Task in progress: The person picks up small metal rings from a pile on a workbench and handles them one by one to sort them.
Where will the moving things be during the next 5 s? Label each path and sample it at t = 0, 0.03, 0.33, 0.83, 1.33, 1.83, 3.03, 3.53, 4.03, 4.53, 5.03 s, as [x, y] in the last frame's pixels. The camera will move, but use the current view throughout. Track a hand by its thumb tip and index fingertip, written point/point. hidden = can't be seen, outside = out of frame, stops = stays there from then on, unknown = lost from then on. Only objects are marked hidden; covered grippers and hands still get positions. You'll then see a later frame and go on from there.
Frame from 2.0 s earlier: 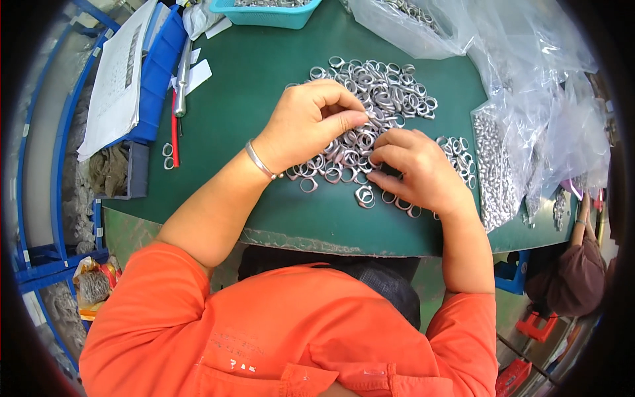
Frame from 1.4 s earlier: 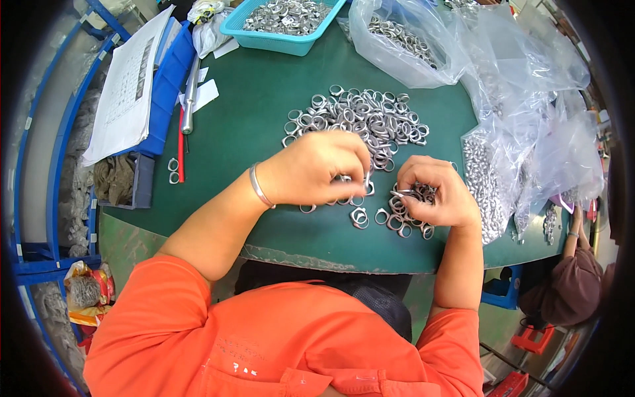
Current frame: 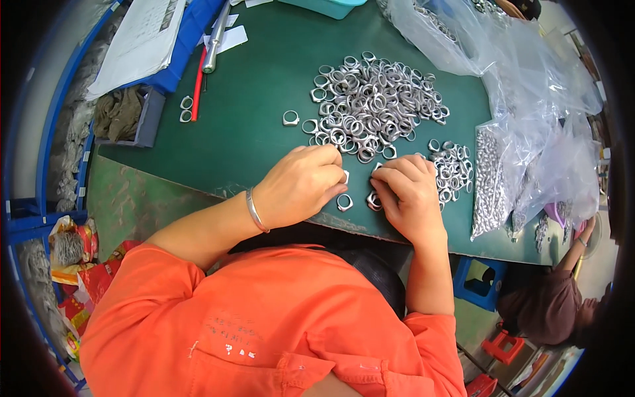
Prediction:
silver metal ring: [344, 178] [344, 178] [322, 181] stops
silver metal ring: hidden hidden hidden [356, 143] [358, 155] [332, 161] hidden hidden hidden hidden hidden
silver metal ring: hidden hidden hidden hidden hidden hidden [371, 129] [361, 162] [380, 182] hidden hidden
left hand: [340, 187]/[340, 179] [339, 189]/[338, 181] [336, 169]/[336, 164] [354, 138]/[357, 122] [345, 151]/[350, 143] [324, 170]/[327, 159] [335, 144]/[337, 126] [334, 146]/[338, 130] [330, 188]/[331, 177] [335, 161]/[340, 155] [333, 169]/[336, 165]
right hand: [377, 180]/[375, 171] [377, 181]/[375, 174] [373, 161]/[378, 148] [371, 156]/[377, 146] [385, 201]/[389, 195] [370, 169]/[373, 164] [375, 140]/[383, 130] [370, 167]/[377, 163] [386, 182]/[384, 175] [362, 155]/[367, 155] [389, 165]/[388, 156]

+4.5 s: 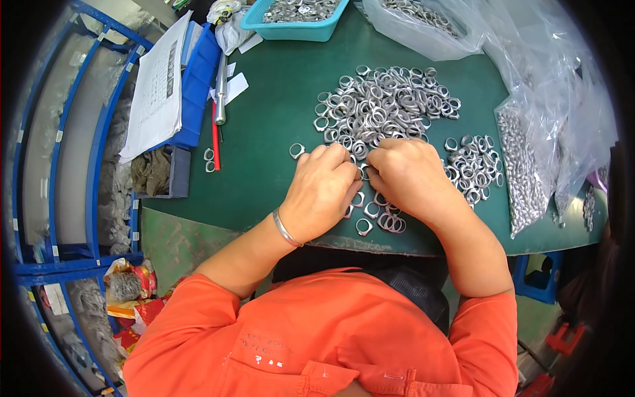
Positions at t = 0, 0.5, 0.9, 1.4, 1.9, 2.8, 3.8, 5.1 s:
silver metal ring: hidden [390, 162] [412, 188] hidden hidden hidden hidden hidden
silver metal ring: hidden hidden [334, 170] [316, 202] [323, 213] stops
silver metal ring: hidden hidden hidden [403, 165] [406, 167] [409, 178] hidden hidden
silver metal ring: hidden hidden hidden hidden [326, 169] [341, 166] hidden hidden
left hand: [352, 184]/[353, 177] [347, 193]/[348, 189] [334, 175]/[332, 162] [312, 198]/[315, 192] [323, 177]/[320, 168] [322, 160]/[334, 160] [344, 182]/[344, 171] [361, 163]/[361, 157]
right hand: [377, 172]/[382, 171] [405, 176]/[402, 168] [426, 198]/[423, 188] [414, 172]/[413, 163] [412, 161]/[420, 158] [418, 174]/[407, 166] [402, 148]/[404, 141] [404, 137]/[393, 118]

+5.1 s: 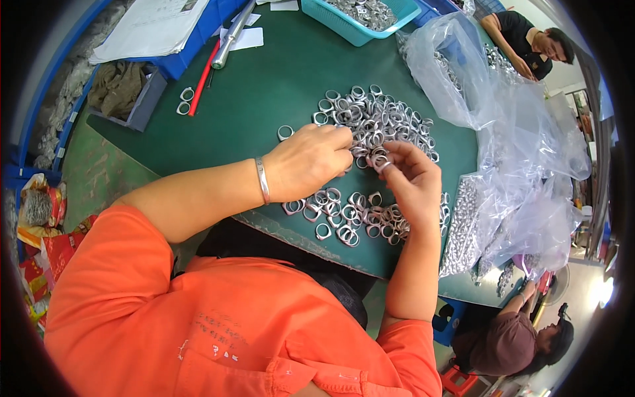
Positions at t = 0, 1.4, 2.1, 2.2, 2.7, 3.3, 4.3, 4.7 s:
silver metal ring: [381, 162] [386, 193] hidden hidden hidden hidden hidden hidden
silver metal ring: hidden hidden [362, 164] [355, 195] hidden hidden hidden hidden
silver metal ring: hidden hidden hidden [306, 147] [305, 152] [297, 174] hidden hidden
left hand: [339, 171]/[341, 165] [329, 146]/[331, 133] [315, 152]/[321, 150] [304, 123]/[310, 118] [302, 150]/[307, 141] [311, 154]/[320, 143] [285, 138]/[288, 119] [305, 150]/[310, 140]
right hand: [385, 165]/[383, 145] [392, 191]/[389, 183] [371, 166]/[370, 157] [362, 194]/[358, 183] [373, 149]/[375, 143] [357, 169]/[354, 159] [344, 183]/[345, 182] [375, 152]/[380, 152]

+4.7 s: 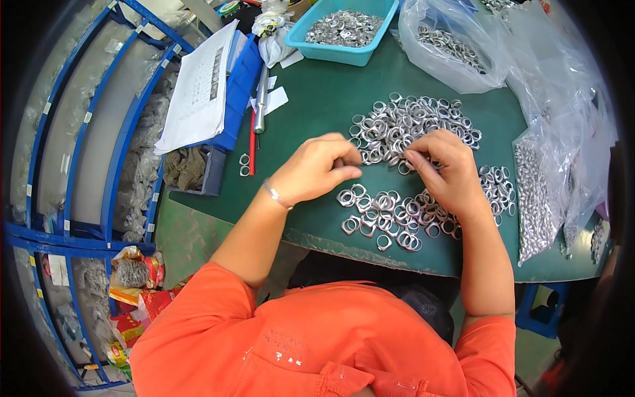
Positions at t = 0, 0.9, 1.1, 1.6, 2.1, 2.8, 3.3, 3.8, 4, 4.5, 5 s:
left hand: [353, 175]/[354, 165] [349, 160]/[351, 155] [364, 172]/[370, 161] [351, 184]/[349, 178] [381, 164]/[377, 156] [373, 152]/[377, 150] [378, 161]/[383, 148] [384, 190]/[374, 178] [390, 162]/[387, 151] [394, 152]/[391, 145] [382, 177]/[384, 170]
right hand: [410, 155]/[414, 153] [411, 150]/[415, 148] [413, 148]/[416, 147] [414, 147]/[418, 144] [415, 150]/[417, 146] [397, 171]/[390, 168] [413, 176]/[408, 171] [414, 200]/[415, 190] [422, 152]/[423, 145] [414, 166]/[418, 159] [425, 176]/[420, 164]

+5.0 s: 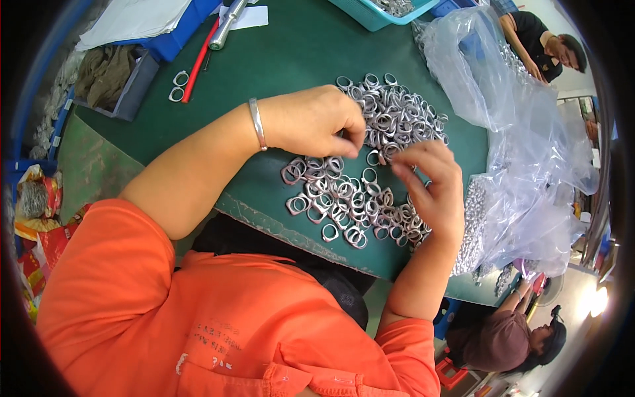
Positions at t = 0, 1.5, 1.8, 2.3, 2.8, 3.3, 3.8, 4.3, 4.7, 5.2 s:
left hand: [346, 156]/[352, 150] [366, 170]/[371, 164] [367, 162]/[378, 155] [356, 142]/[370, 131] [359, 139]/[365, 132] [358, 174]/[365, 171] [360, 172]/[362, 166] [370, 149]/[379, 143] stops
right hand: [392, 173]/[393, 160] [400, 192]/[400, 181] [392, 176]/[396, 173] [380, 155]/[387, 160] [401, 151]/[403, 141] [395, 177]/[397, 176] [406, 158]/[411, 153] [398, 153]/[404, 146] [421, 167]/[424, 164] [416, 172]/[419, 166]

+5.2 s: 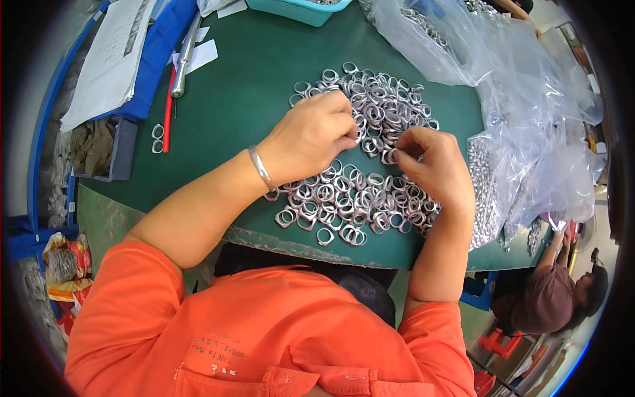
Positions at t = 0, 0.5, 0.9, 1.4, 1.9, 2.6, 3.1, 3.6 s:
silver metal ring: [355, 140] [360, 167] [364, 151] [348, 191] hidden hidden hidden hidden
silver metal ring: hidden hidden hidden hidden hidden [389, 157] [399, 194] hidden
left hand: [346, 145]/[350, 137] [356, 182]/[356, 157] [353, 148]/[357, 140] [341, 191]/[348, 190] [342, 166]/[347, 162] stops
right hand: [403, 154]/[405, 146] [367, 168]/[370, 156] [364, 164]/[372, 153] [381, 151]/[384, 142] [370, 144]/[375, 139] [399, 159]/[403, 155] [409, 191]/[407, 182] [404, 159]/[404, 146]

